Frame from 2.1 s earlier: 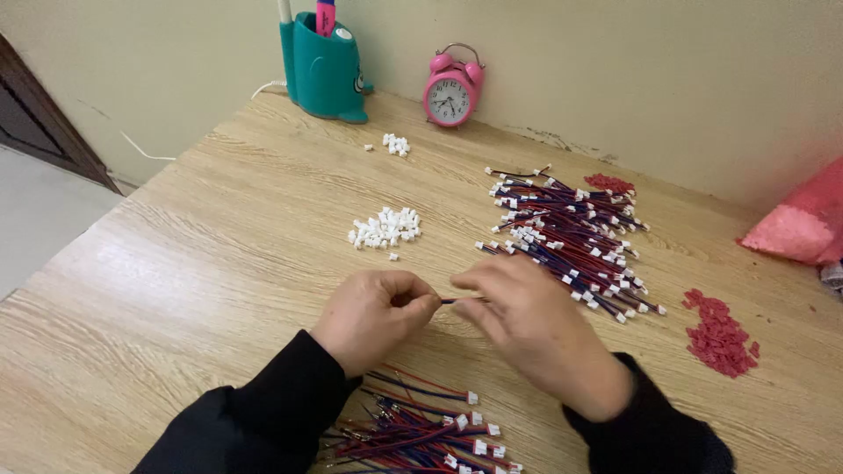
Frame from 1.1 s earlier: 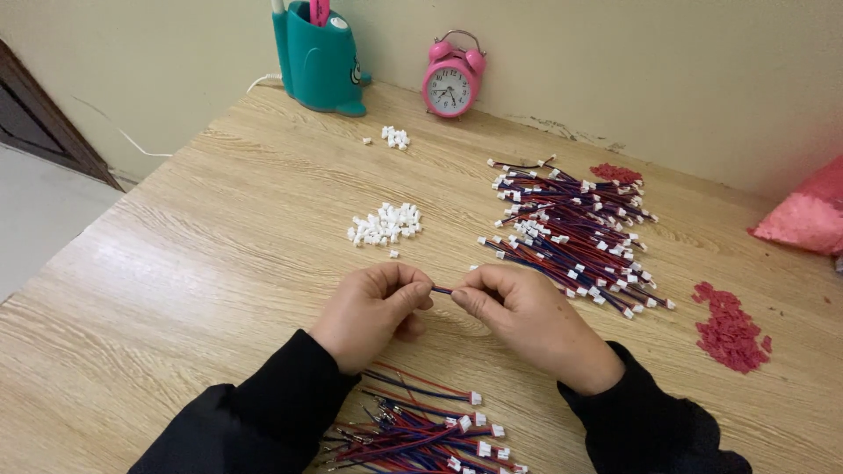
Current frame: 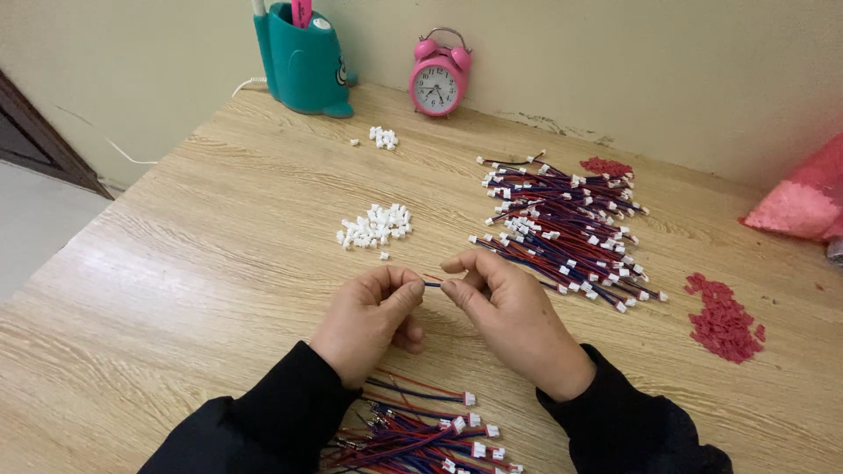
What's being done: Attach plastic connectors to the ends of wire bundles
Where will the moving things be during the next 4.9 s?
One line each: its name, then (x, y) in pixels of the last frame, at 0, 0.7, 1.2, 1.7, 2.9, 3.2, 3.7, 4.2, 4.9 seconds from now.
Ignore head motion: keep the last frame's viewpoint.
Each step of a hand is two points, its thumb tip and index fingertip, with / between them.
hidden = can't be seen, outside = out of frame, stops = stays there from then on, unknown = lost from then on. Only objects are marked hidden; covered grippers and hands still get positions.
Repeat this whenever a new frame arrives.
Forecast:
red and blue wire bundle: (433, 282) (432, 300) (433, 302) stops
small white plastic connector: (383, 255) (383, 255) (395, 271) (407, 287) (416, 297) (418, 297) stops
left hand: (422, 283)/(424, 291) (366, 257)/(371, 246) (380, 259)/(376, 257) (399, 280)/(406, 278) (406, 285)/(416, 294) (410, 288)/(415, 295) (406, 284)/(414, 295) (407, 286)/(414, 295) (413, 291)/(415, 299)
right hand: (450, 282)/(443, 273) (445, 308)/(440, 308) (444, 313)/(443, 313) (439, 313)/(438, 315) (439, 310)/(442, 315) (441, 309)/(444, 312) (442, 310)/(446, 317) stops

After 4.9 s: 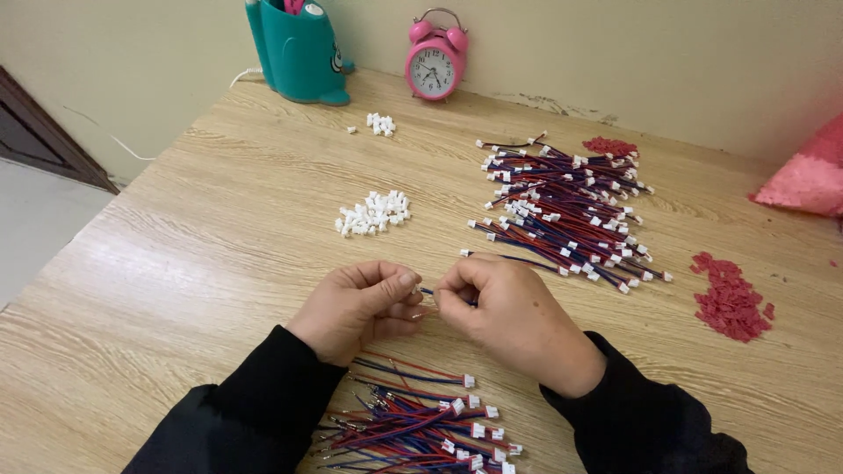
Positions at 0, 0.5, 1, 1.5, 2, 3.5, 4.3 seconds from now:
red and blue wire bundle: (431, 294) (426, 290) (426, 288) (430, 287) (429, 286) (412, 276) (417, 276)
left hand: (411, 276)/(414, 284) (415, 278)/(417, 282) (414, 276)/(416, 280) (418, 281)/(423, 280) (417, 280)/(424, 281) (401, 269)/(401, 253) (403, 273)/(404, 255)
right hand: (440, 299)/(445, 303) (438, 295)/(439, 299) (438, 288)/(434, 293) (438, 285)/(438, 292) (436, 286)/(435, 291) (417, 294)/(425, 293) (427, 280)/(437, 282)

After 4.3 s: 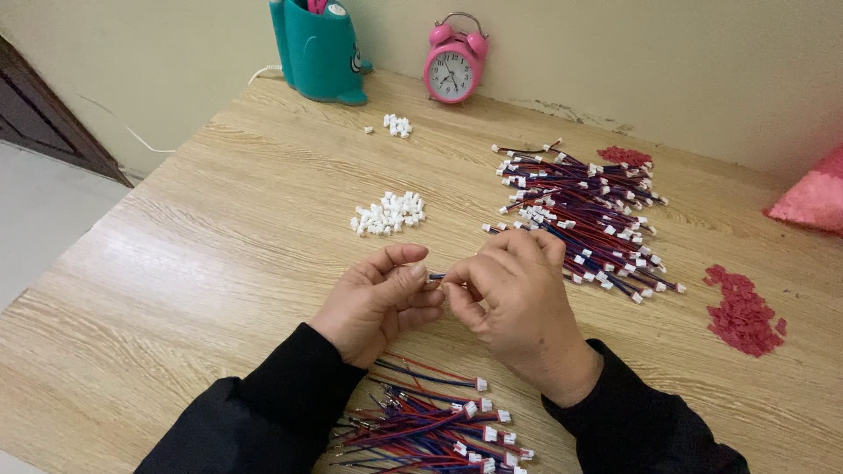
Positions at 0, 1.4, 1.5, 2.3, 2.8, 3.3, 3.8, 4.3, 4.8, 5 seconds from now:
red and blue wire bundle: (439, 278) (525, 290) stops
red and blue wire bundle: (429, 375) (437, 356) (435, 347) (508, 297) (462, 287) (446, 273) (443, 277) (441, 269) stops
left hand: (419, 275)/(420, 257) (437, 389)/(424, 314) (424, 396)/(413, 302) (501, 305)/(503, 316) (428, 287)/(426, 301) (411, 265)/(417, 265) (428, 278)/(427, 276) (428, 268)/(428, 270) (426, 264)/(432, 266) (432, 266)/(436, 262)
right hand: (445, 282)/(454, 284) (476, 361)/(480, 348) (489, 350)/(489, 342) (513, 300)/(506, 294) (497, 279)/(492, 256) (464, 279)/(459, 287) (459, 283)/(455, 291) (457, 272)/(450, 277) stops

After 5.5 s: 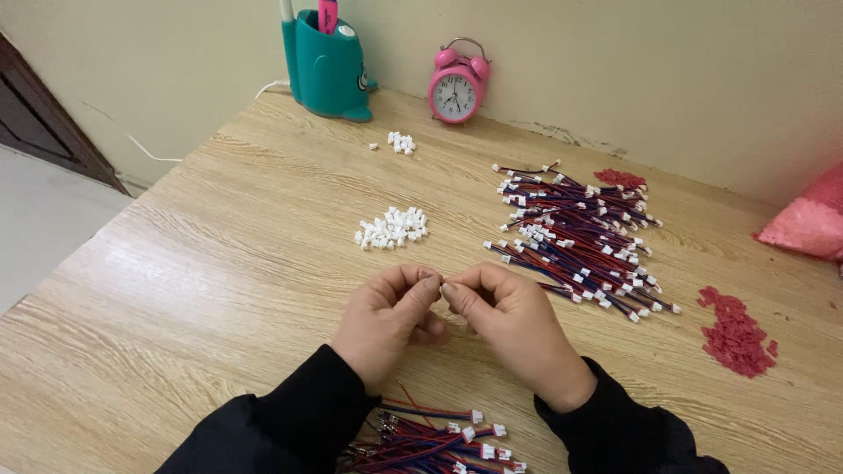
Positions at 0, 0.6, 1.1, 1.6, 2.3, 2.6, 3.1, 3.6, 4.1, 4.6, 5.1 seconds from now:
red and blue wire bundle: (443, 283) (442, 279) (442, 276) (426, 296) (431, 311) (431, 312) (432, 312) (436, 309) stops
left hand: (438, 279)/(440, 282) (435, 278)/(432, 286) (428, 269)/(432, 271) (413, 290)/(414, 300) (387, 251)/(399, 241) (396, 262)/(398, 251) (398, 265)/(398, 272) (382, 284)/(402, 278) (416, 293)/(419, 289) (413, 297)/(432, 294) (415, 300)/(435, 296)
right hand: (445, 286)/(440, 293) (448, 285)/(448, 297) (456, 278)/(451, 289) (431, 303)/(424, 299) (434, 308)/(441, 323) (436, 309)/(437, 322) (435, 309)/(438, 323) (443, 309)/(444, 318) (449, 310)/(451, 319) (446, 313)/(452, 329) (447, 313)/(454, 331)

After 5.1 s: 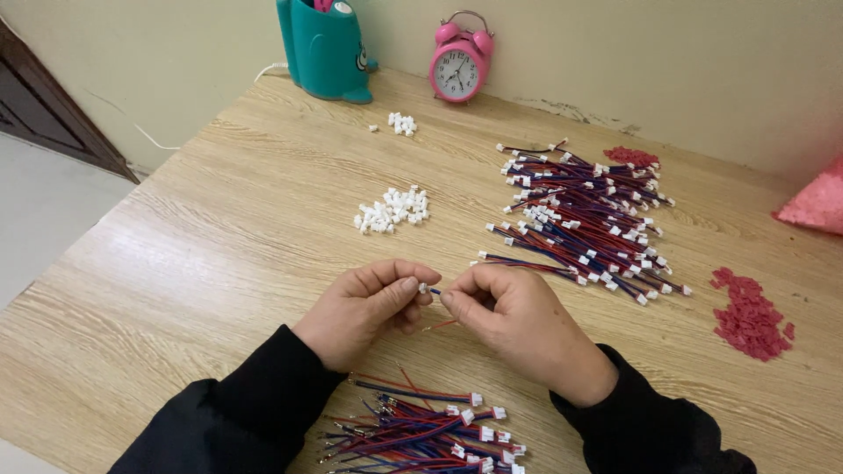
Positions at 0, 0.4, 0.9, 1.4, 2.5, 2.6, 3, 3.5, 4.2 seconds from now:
right hand: (445, 297)/(453, 315) (450, 301)/(452, 308) (450, 303)/(452, 311) (450, 297)/(447, 304) (443, 298)/(437, 300) (438, 301)/(432, 304) (446, 287)/(451, 295) (447, 284)/(450, 297) (438, 288)/(442, 300)

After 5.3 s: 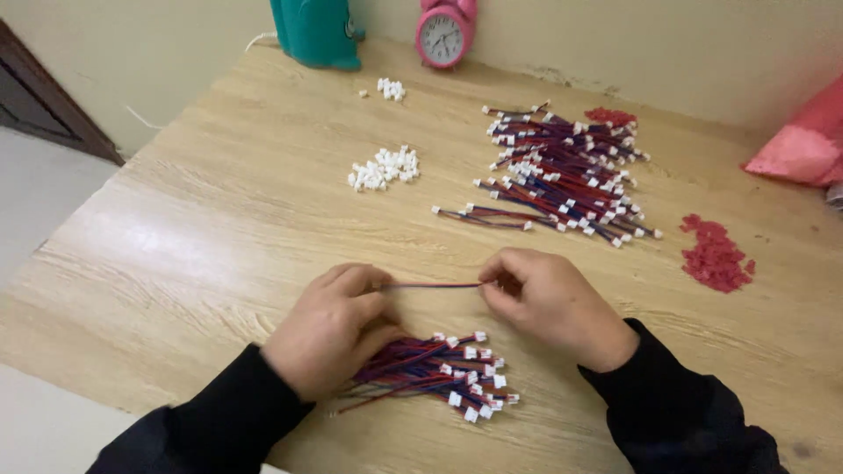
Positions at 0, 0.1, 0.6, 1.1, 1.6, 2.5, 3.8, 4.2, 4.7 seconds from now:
red and blue wire bundle: (432, 284) (440, 261) (431, 226) (434, 219) (442, 215) (428, 218) (424, 216) (427, 214) (425, 226)
left hand: (406, 329)/(394, 320) (389, 328)/(380, 318) (418, 240)/(427, 237) (427, 229)/(434, 237) (394, 225)/(402, 228) (414, 217)/(418, 223) (412, 214)/(416, 221) (415, 213)/(415, 216) (419, 230)/(420, 229)
right hand: (488, 290)/(483, 287) (496, 275)/(493, 275) (470, 231)/(459, 225) (458, 207)/(450, 198) (484, 201)/(483, 213) (443, 222)/(438, 224) (432, 225)/(430, 226) (439, 217)/(435, 225) (432, 229)/(433, 235)

